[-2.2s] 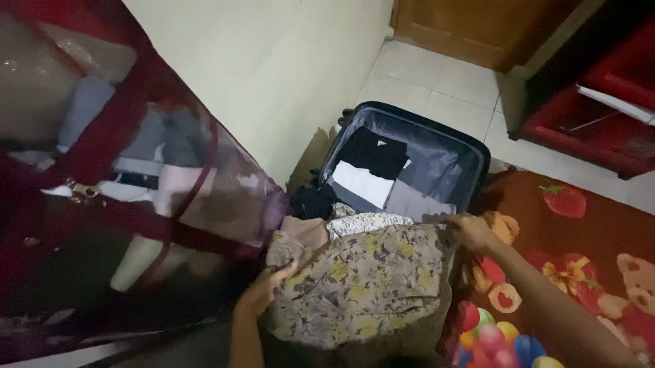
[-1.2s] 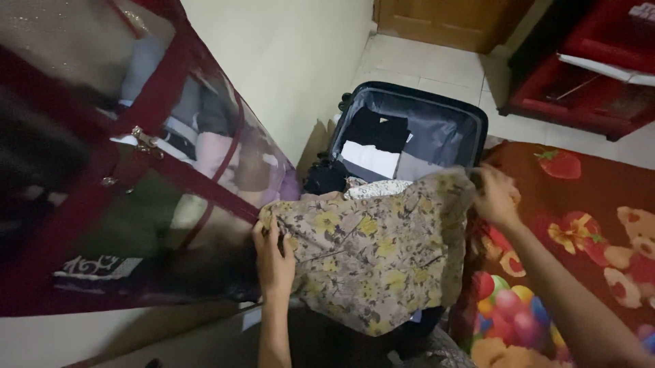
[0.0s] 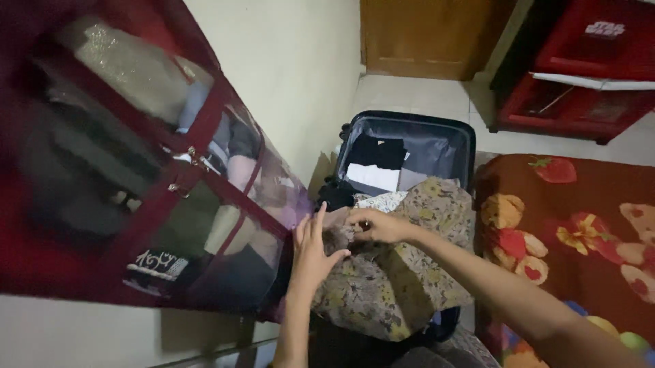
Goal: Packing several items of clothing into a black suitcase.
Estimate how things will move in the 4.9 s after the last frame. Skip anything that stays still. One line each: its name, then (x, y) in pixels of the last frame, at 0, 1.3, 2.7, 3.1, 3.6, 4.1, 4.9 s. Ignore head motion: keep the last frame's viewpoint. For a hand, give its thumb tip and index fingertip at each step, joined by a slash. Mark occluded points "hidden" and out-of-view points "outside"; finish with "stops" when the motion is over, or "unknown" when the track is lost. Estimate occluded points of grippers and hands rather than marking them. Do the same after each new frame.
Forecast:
taupe garment with yellow flowers: (394, 264) (391, 254) (394, 281) (390, 286) stops
left hand: (348, 251)/(323, 205) (315, 225)/(308, 212) (330, 348)/(325, 336) (308, 294)/(299, 287) (298, 276)/(304, 276) (294, 300)/(287, 301) (295, 300)/(298, 302)
right hand: (356, 239)/(347, 229) (502, 188)/(495, 175) (519, 266)/(506, 262) (494, 256)/(492, 251) (460, 248)/(460, 222) (460, 245)/(473, 224) (479, 258)/(458, 264)

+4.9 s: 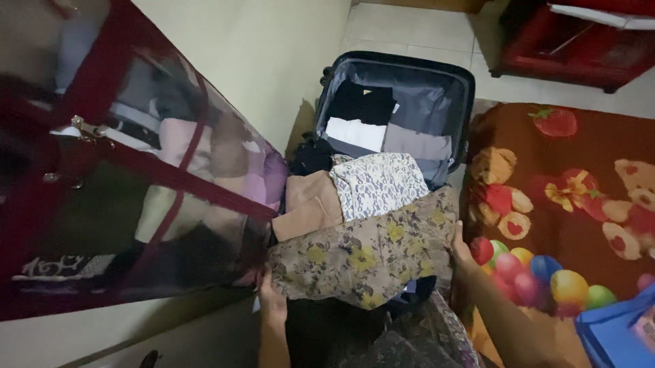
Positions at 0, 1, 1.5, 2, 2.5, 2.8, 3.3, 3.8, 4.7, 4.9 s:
taupe garment with yellow flowers: (365, 254) (376, 254) (372, 253) (377, 240) (378, 228) (386, 224) (390, 227) (402, 222) (397, 231) (366, 221)
left hand: (265, 265)/(272, 265) (315, 252)/(305, 242) (310, 256)/(291, 243) (297, 240)/(279, 244) (353, 242)/(343, 213) (358, 246)/(344, 216) (374, 236)/(363, 213) (376, 240)/(365, 216) (472, 233)/(435, 183) (417, 213)/(420, 199)
right hand: (457, 222)/(435, 227) (427, 260)/(418, 270) (447, 251)/(432, 249) (486, 220)/(467, 210) (481, 211)/(468, 204) (503, 201)/(489, 193) (492, 206)/(477, 203) (506, 195)/(492, 191) (481, 198)/(466, 192) (484, 221)/(449, 182)

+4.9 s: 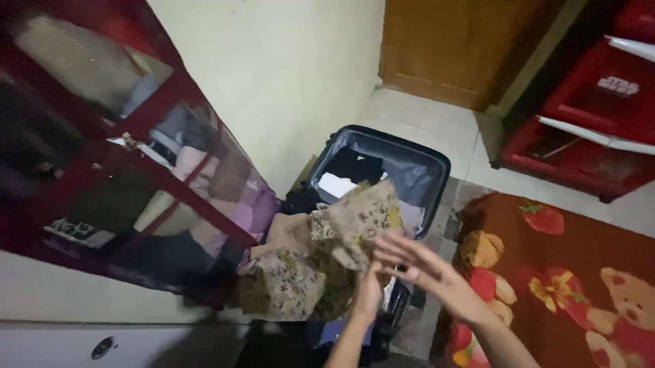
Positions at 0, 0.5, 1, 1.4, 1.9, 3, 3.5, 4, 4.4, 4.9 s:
taupe garment with yellow flowers: (325, 256) (348, 195) (331, 197) (331, 21) (331, 247) (335, 247) (324, 253) (329, 250) stops
left hand: (376, 261)/(384, 251) (282, 171)/(328, 164) (216, 83)/(260, 69) outside (325, 329)/(331, 332) (315, 310)/(326, 310) (293, 305)/(301, 294) (296, 297)/(305, 290) (305, 315)/(299, 303) (302, 309)/(298, 288)
right hand: (406, 266)/(392, 233) (373, 242)/(366, 217) (357, 204)/(352, 160) (387, 88)/(378, 63) (380, 308)/(354, 281) (393, 313)/(386, 290) (368, 318)/(373, 292) (375, 300)/(378, 277) (370, 307)/(375, 296) (377, 298)/(388, 286)

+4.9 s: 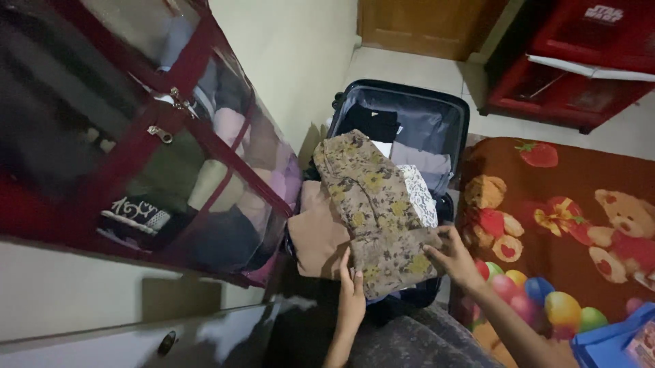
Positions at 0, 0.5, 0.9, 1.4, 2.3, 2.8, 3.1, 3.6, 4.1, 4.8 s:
left hand: (359, 269)/(348, 250) (393, 285)/(379, 261) (385, 293)/(376, 254) (373, 284)/(362, 269) (347, 248)/(343, 242) (342, 238)/(340, 235) (340, 237)/(338, 234) (335, 240)/(336, 240) (385, 277)/(353, 246) (361, 268)/(352, 254)
right hand: (426, 246)/(435, 233) (422, 240)/(429, 223) (424, 239)/(429, 219) (420, 268)/(391, 248) (416, 222)/(411, 227) (408, 205)/(411, 207) (411, 208)/(417, 206) (404, 250)/(372, 226) (406, 268)/(374, 245) (418, 253)/(403, 241)

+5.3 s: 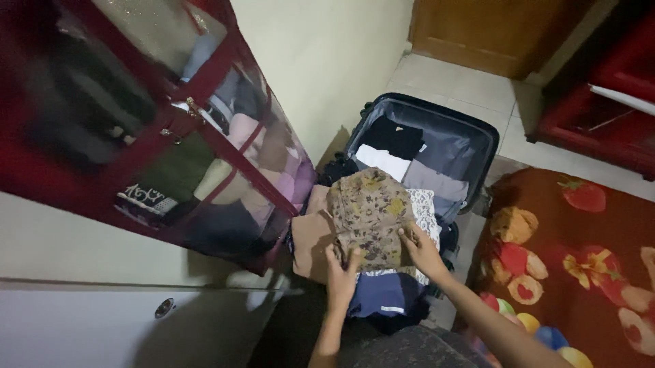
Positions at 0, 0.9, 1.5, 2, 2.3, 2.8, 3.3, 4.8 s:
taupe garment with yellow flowers: (372, 220) (367, 213) (344, 207) (334, 251) (336, 267) (333, 268) (352, 273) (369, 259)
left hand: (356, 250)/(334, 242) (340, 235)/(337, 236) (342, 244)/(339, 237) (307, 250)/(341, 246) (322, 252)/(341, 248) (314, 249)/(335, 246) (323, 253)/(344, 254) (358, 242)/(345, 231)
right hand: (400, 234)/(402, 232) (371, 267)/(357, 232) (372, 239)/(361, 211) (335, 266)/(333, 254) (349, 249)/(344, 256) (378, 246)/(378, 240) (391, 262)/(375, 258) (391, 276)/(380, 266)

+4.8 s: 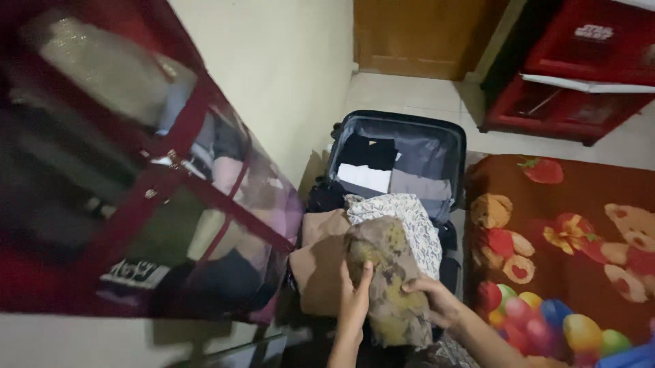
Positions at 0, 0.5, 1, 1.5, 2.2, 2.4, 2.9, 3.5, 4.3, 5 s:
taupe garment with yellow flowers: (387, 278) (421, 248) (448, 149) (412, 162) (417, 156) (416, 152) (420, 156) stops
navy and white lace garment: (409, 227) (409, 227) (409, 227) (409, 227) (409, 227) (409, 227) (409, 227) (409, 227) (396, 241) (408, 248)
left hand: (368, 262)/(349, 253) (396, 231)/(391, 236) (398, 220)/(387, 204) (390, 220)/(386, 207) (386, 218)/(385, 207) (386, 220)/(385, 209) (386, 214)/(385, 199) (388, 224)/(384, 209) (378, 295)/(369, 268) (380, 274)/(358, 248)
right hand: (407, 287)/(392, 280) (432, 260)/(420, 251) (452, 155)/(449, 144) (421, 169)/(411, 153) (418, 164)/(410, 144) (415, 162)/(409, 141) (407, 168)/(399, 159) (443, 243)/(440, 226) (410, 273)/(396, 252) (448, 250)/(433, 245)

